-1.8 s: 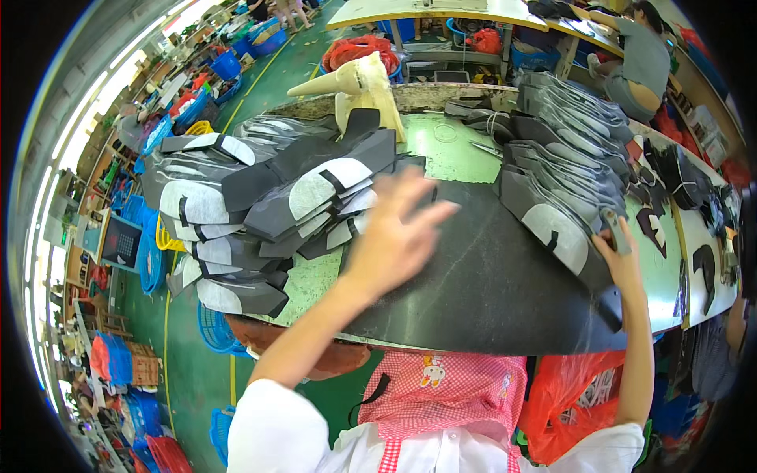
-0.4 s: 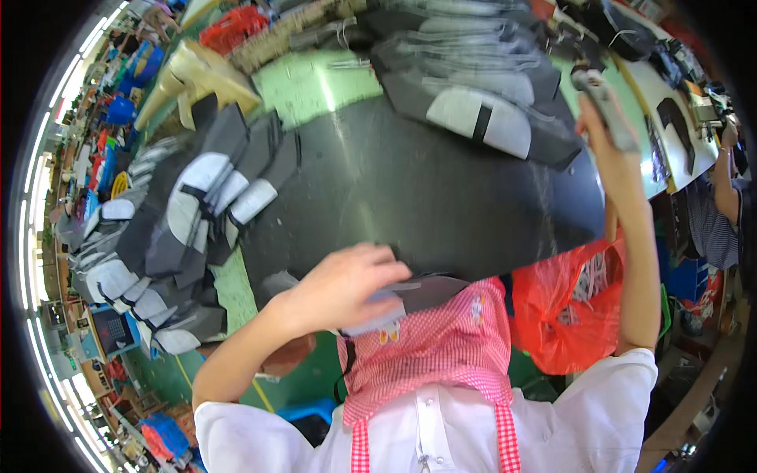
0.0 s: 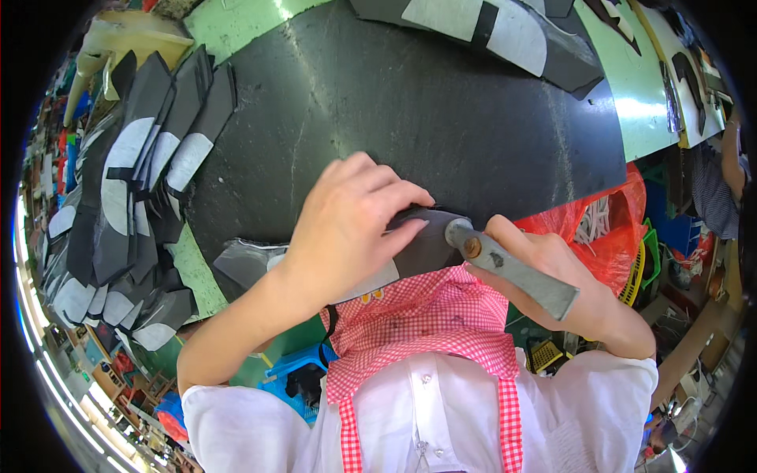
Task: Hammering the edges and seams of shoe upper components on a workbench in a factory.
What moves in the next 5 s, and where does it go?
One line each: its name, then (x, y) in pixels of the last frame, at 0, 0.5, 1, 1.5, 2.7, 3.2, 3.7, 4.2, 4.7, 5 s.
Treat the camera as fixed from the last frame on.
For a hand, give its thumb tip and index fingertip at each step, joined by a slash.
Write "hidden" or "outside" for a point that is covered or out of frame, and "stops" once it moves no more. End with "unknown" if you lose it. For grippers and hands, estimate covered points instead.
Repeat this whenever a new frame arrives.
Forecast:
metal hammer with wooden handle: (506, 265) (507, 228) (486, 218) (467, 246) (504, 259) (505, 243) (480, 260) (422, 278) (509, 194) (523, 208)
grey shoe upper with white patch: (349, 270) (342, 266) (339, 273) (335, 276) (401, 256) (399, 258) (399, 266) (386, 277) (432, 241) (482, 222)
left hand: (409, 223)/(419, 204) (396, 228)/(414, 214) (373, 238)/(378, 222) (352, 257)/(353, 235) (395, 229)/(409, 206) (374, 242)/(389, 228) (359, 255)/(373, 243) (326, 264)/(335, 254) (371, 234)/(361, 225) (397, 220)/(401, 207)
right hand: (477, 275)/(486, 255) (471, 248)/(476, 224) (458, 226)/(456, 204) (446, 256)/(439, 236) (482, 255)/(488, 236) (457, 251)/(461, 223) (444, 251)/(446, 216) (414, 269)/(394, 228) (458, 203)/(454, 184) (482, 237)/(475, 202)

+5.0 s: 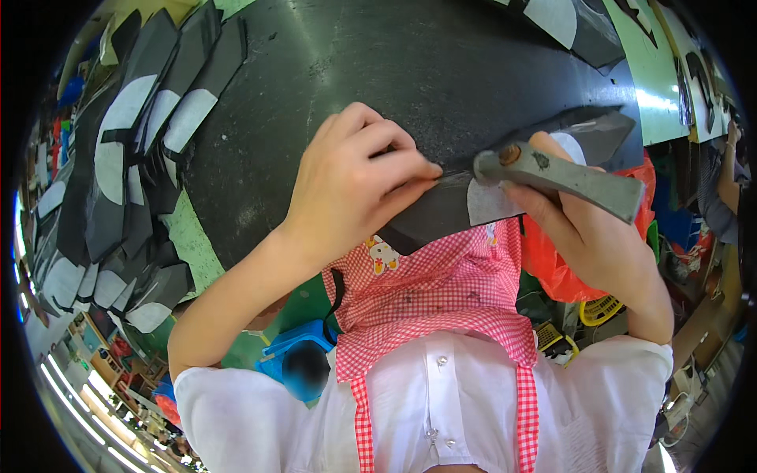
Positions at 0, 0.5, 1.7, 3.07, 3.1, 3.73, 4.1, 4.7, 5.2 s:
metal hammer with wooden handle: (558, 177) (513, 177) (590, 48) outside outside (547, 224) (559, 216) (544, 201) (520, 205)
grey shoe upper with white patch: (515, 189) (518, 186) (535, 171) (101, 140) stops
grey shoe upper with white patch: (542, 17) (542, 17) (542, 17) (529, 36) (542, 45) (385, 192) (404, 198) (405, 198) (398, 207)
left hand: (418, 185)/(425, 170) (389, 187)/(401, 167) (532, 186)/(562, 152) (543, 58)/(532, 15) (547, 64)/(530, 25) (434, 172)/(451, 147) (454, 157)/(469, 139) (435, 162)/(452, 143) (424, 170)/(441, 153)
right hand: (514, 205)/(510, 167) (473, 196)/(475, 173) (565, 58)/(559, 45) outside outside (532, 239)/(531, 197) (527, 227)/(533, 197) (517, 204)/(522, 178) (502, 205)/(500, 187)

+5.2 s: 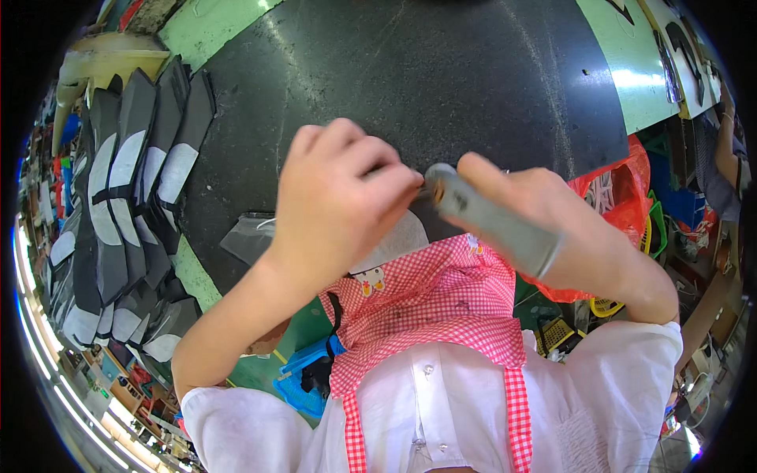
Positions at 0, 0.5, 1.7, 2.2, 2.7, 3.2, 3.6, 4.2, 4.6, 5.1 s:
metal hammer with wooden handle: (491, 218) (457, 226) (517, 229) (480, 227) (402, 264) (483, 210) (509, 219) (450, 258) (444, 254) (596, 68)
grey shoe upper with white patch: (361, 240) (359, 241) (417, 234) (402, 246) (387, 258) (422, 240) (474, 217) (484, 211) (483, 209) (475, 198)
left hand: (392, 195)/(405, 178) (369, 206)/(380, 189) (397, 208)/(408, 192) (363, 236)/(369, 219) (336, 248)/(341, 234) (350, 228)/(353, 217) (391, 221)/(399, 208) (358, 228)/(367, 214) (358, 240)/(366, 229) (472, 250)/(512, 221)
right hand: (473, 220)/(469, 202) (447, 227)/(447, 205) (482, 210)/(495, 186) (454, 241)/(442, 202) (393, 262)/(406, 239) (438, 219)/(444, 197) (469, 237)/(471, 214) (436, 253)/(433, 229) (423, 249)/(427, 232) (549, 73)/(548, 71)

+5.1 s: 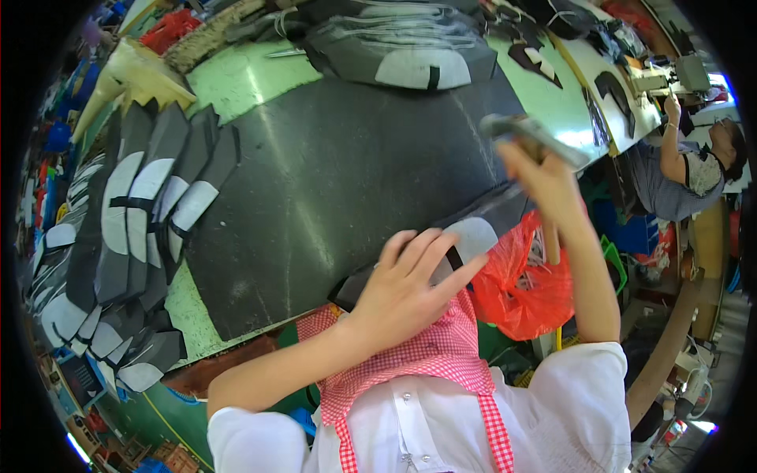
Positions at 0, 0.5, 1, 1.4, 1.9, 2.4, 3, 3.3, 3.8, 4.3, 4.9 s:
metal hammer with wooden handle: (536, 140) (521, 206) (563, 115) (572, 115) (572, 115) (572, 115) (572, 115) (572, 115) (565, 114) (509, 242) (490, 260)
grey shoe upper with white patch: (447, 248) (80, 152) (135, 207) stops
grey shoe upper with white patch: (423, 69) (423, 69) (423, 69) (476, 79) (423, 155) (425, 154) (404, 302) (352, 272) (358, 281) (372, 280) (373, 285)
stack of grey shoe uppers: (405, 30) (405, 30) (405, 30) (415, 27) (404, 67) (399, 57) stops
left hand: (445, 292)/(477, 262) (80, 223)/(71, 164) (327, 43)/(298, 6) (386, 22)/(377, 14) (322, 95)/(334, 53) (412, 125)/(418, 105) (400, 286)/(392, 269) (333, 258)/(330, 246) (420, 263)/(420, 238) (422, 243)/(436, 226) (409, 240)/(417, 228)
right hand: (502, 149)/(502, 148) (515, 208)/(498, 206) (558, 124)/(566, 120) (515, 81)/(524, 55) (446, 171)/(440, 133) (442, 150)/(446, 128) (444, 276)/(433, 256) (556, 138)/(561, 125) (570, 132)/(578, 124) (491, 268)/(487, 254) (481, 278)/(476, 246)

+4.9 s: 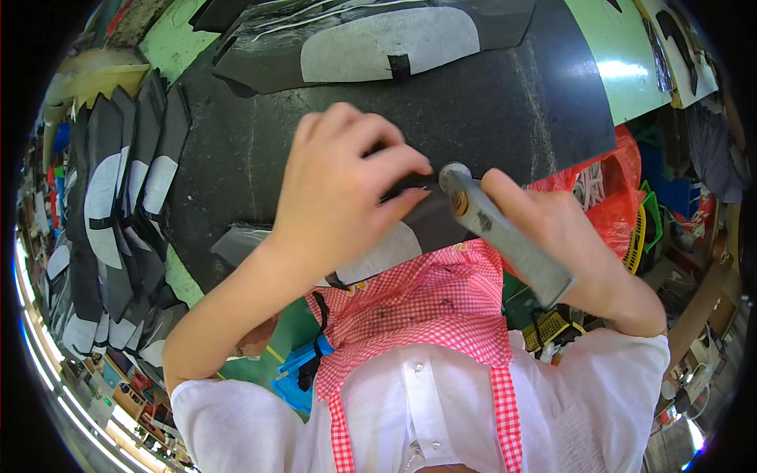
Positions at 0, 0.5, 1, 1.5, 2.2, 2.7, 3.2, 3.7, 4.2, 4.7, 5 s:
metal hammer with wooden handle: (504, 232) (482, 245) (442, 256) (505, 219) (511, 211) (457, 202) (408, 240) (370, 293) (323, 308) (455, 243) (437, 258)
grey shoe upper with white patch: (357, 248) (351, 252) (345, 255) (365, 242) (380, 237) (374, 244) (367, 254) (362, 266) (348, 273) (438, 217) (460, 206)
left hand: (402, 187)/(408, 173) (388, 214)/(399, 204) (352, 230)/(360, 215) (379, 217)/(382, 198) (368, 214)/(374, 199) (349, 238)/(356, 214) (330, 251)/(328, 231) (318, 261)/(319, 244) (284, 265)/(282, 256) (379, 218)/(378, 210) (358, 227)/(365, 220)
right hand: (496, 238)/(489, 199) (470, 244)/(472, 216) (447, 247)/(441, 221) (461, 217)/(471, 200) (482, 225)/(487, 203) (441, 234)/(443, 208) (414, 245)/(406, 216) (391, 260)/(386, 246) (351, 283)/(349, 263) (450, 222)/(450, 204) (438, 243)/(435, 227)

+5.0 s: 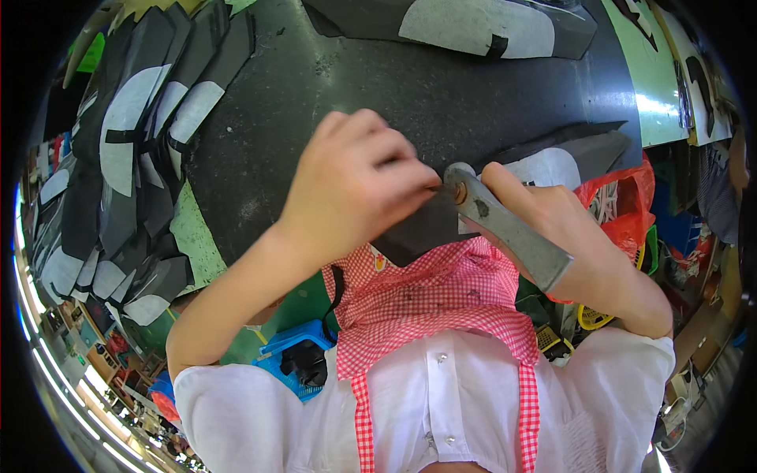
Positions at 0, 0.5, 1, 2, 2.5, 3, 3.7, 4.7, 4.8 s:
metal hammer with wooden handle: (506, 225) (487, 223) (498, 202) (656, 50) outside (566, 6) (567, 202) (506, 232) (520, 205)
grey shoe upper with white patch: (515, 189) (510, 190) (511, 180) (74, 126) (98, 154) stops
grey shoe upper with white patch: (478, 27) (478, 27) (478, 27) (478, 27) (457, 35) (408, 271) (385, 226) (381, 236) (376, 238)
left hand: (409, 195)/(422, 186) (385, 201)/(398, 186) (383, 210)/(394, 197) (90, 197)/(64, 156) (532, 44)/(528, 1) (482, 231)/(443, 191) (452, 185)/(469, 168) (408, 206)/(419, 189) (402, 215)/(413, 198)
right hand: (491, 220)/(490, 204) (464, 229)/(468, 209) (453, 215)/(463, 191) (616, 42)/(615, 33) (556, 7)/outside (551, 15)/(552, 2) (532, 229)/(529, 198) (499, 244)/(499, 211) (498, 215)/(508, 184)

